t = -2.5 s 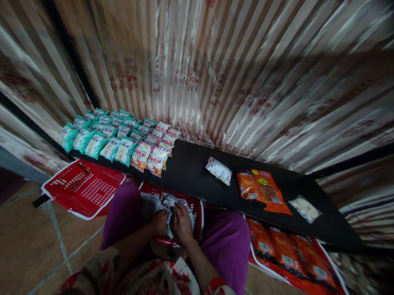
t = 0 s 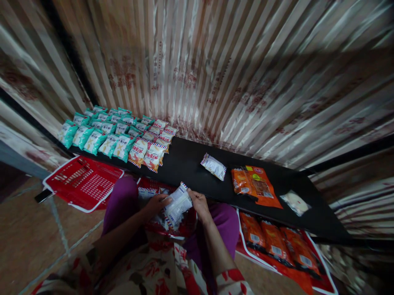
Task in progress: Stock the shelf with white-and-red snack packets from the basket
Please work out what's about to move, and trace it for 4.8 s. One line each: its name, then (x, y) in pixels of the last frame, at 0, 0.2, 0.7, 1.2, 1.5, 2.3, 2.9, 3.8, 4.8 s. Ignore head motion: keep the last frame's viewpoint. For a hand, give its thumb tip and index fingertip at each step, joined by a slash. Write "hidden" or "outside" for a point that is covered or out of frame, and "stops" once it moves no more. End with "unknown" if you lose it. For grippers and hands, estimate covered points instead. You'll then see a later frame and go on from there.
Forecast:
white-and-red snack packet: (178, 204) (179, 203) (181, 204) (181, 205) (182, 206) (178, 206) (175, 201) (179, 193) (186, 167)
left hand: (172, 199)/(172, 203) (172, 196)/(173, 201) (173, 200)/(181, 197) (181, 223)/(184, 203) (181, 233)/(183, 204) (177, 215)/(179, 202) (178, 198)/(178, 196) (188, 175)/(179, 182) (184, 160)/(184, 165)

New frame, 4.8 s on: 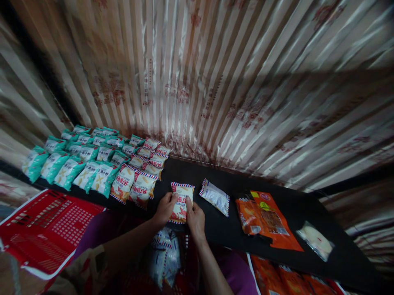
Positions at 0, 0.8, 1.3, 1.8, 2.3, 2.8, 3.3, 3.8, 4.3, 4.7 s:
white-and-red snack packet: (181, 202) (181, 181) (181, 171) (180, 164) (179, 159) (177, 158) (177, 157) (176, 157) (174, 160) (174, 160)
white-and-red snack packet: (215, 197) (215, 197) (215, 197) (215, 197) (215, 197) (215, 197) (215, 197) (215, 197) (215, 197) (208, 202)
left hand: (178, 193)/(178, 197) (174, 178)/(174, 177) (177, 177)/(175, 170) (177, 173)/(175, 167) (175, 169)/(174, 164) (173, 168)/(172, 163) (174, 169)/(172, 163) (175, 171)/(174, 166) (190, 183)/(193, 180) (195, 197)/(197, 194)
right hand: (188, 198)/(183, 207) (183, 186)/(181, 189) (185, 176)/(184, 176) (184, 168)/(184, 168) (184, 164)/(185, 162) (181, 165)/(181, 162) (179, 166)/(180, 162) (182, 170)/(181, 165) (204, 178)/(203, 173) (206, 193)/(206, 191)

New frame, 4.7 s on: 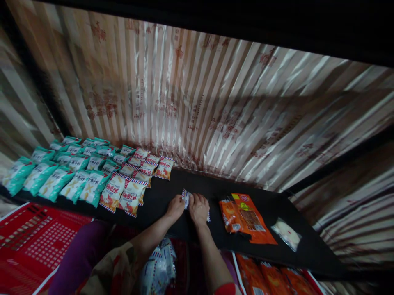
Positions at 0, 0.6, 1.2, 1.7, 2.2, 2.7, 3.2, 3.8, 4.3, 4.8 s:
white-and-red snack packet: (195, 205) (175, 218) (166, 226) (165, 223) (165, 224) (164, 233) (164, 251) (161, 251) (162, 245) (162, 241)
left hand: (183, 201)/(184, 198) (168, 213)/(166, 216) (161, 238)/(165, 229) (162, 245)/(172, 232) (160, 241)/(170, 230) (160, 252)/(169, 239) (165, 264)/(168, 248) (163, 249)/(164, 237) (160, 236)/(160, 225) (157, 228)/(153, 217)
right hand: (192, 197)/(193, 195) (175, 211)/(173, 206) (168, 218)/(164, 212) (170, 217)/(165, 212) (174, 226)/(170, 219) (165, 253)/(169, 228) (168, 261)/(167, 244) (171, 257)/(165, 255) (172, 250)/(166, 259) (172, 245)/(161, 245)

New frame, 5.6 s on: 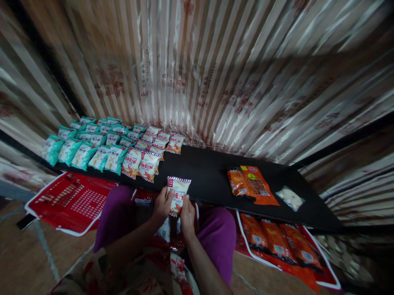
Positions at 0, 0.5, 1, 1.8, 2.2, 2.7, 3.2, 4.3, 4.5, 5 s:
white-and-red snack packet: (177, 195) (177, 191) (181, 186) (181, 176) (181, 170) (181, 164) (181, 157) (176, 149) stops
left hand: (172, 190)/(173, 189) (171, 183)/(173, 187) (175, 189)/(176, 184) (172, 180)/(175, 174) (172, 175)/(173, 170) (172, 169)/(173, 164) (174, 167)/(176, 160) (172, 163)/(173, 154) stops
right hand: (186, 196)/(176, 200) (180, 193)/(177, 194) (185, 186)/(181, 189) (183, 175)/(181, 180) (182, 170)/(181, 174) (183, 165)/(181, 169) (182, 158)/(181, 161) (178, 150)/(180, 149) stops

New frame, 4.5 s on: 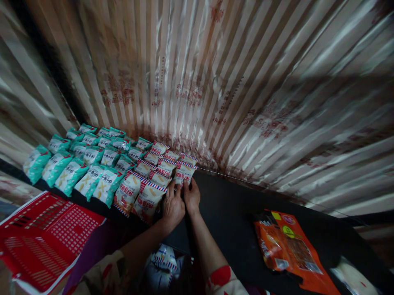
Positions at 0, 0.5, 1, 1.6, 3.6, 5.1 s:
left hand: (178, 200)/(180, 185) (178, 199)/(181, 185) (179, 198)/(181, 185) (183, 215)/(184, 204) (148, 270)/(155, 254) (151, 271)/(158, 252)
right hand: (186, 181)/(187, 177) (186, 180)/(186, 179) (186, 181)/(189, 178) (190, 198)/(189, 193) (170, 263)/(167, 264) (157, 283)/(152, 287)

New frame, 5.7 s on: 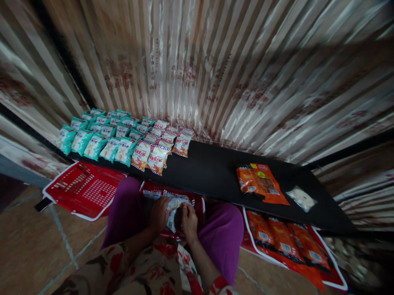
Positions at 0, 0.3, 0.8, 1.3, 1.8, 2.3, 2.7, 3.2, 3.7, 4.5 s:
white-and-red snack packet: (174, 212) (174, 212) (177, 213) (176, 215) (175, 215) (177, 213) (180, 212) (180, 211) (181, 210) (179, 203)
left hand: (169, 210)/(171, 200) (170, 219)/(174, 207) (173, 226)/(180, 211) (172, 223)/(179, 211) (175, 214)/(180, 207) (181, 210)/(182, 207) (185, 208)/(184, 204) (184, 206)/(184, 200) (182, 201)/(180, 197) (177, 197)/(177, 197)
right hand: (185, 206)/(182, 205) (185, 205)/(181, 207) (185, 205)/(184, 203) (183, 207)/(179, 202) (182, 210)/(177, 205) (185, 210)/(179, 203) (188, 208)/(182, 211) (191, 206)/(185, 209) (193, 204)/(187, 205) (191, 198)/(185, 200)

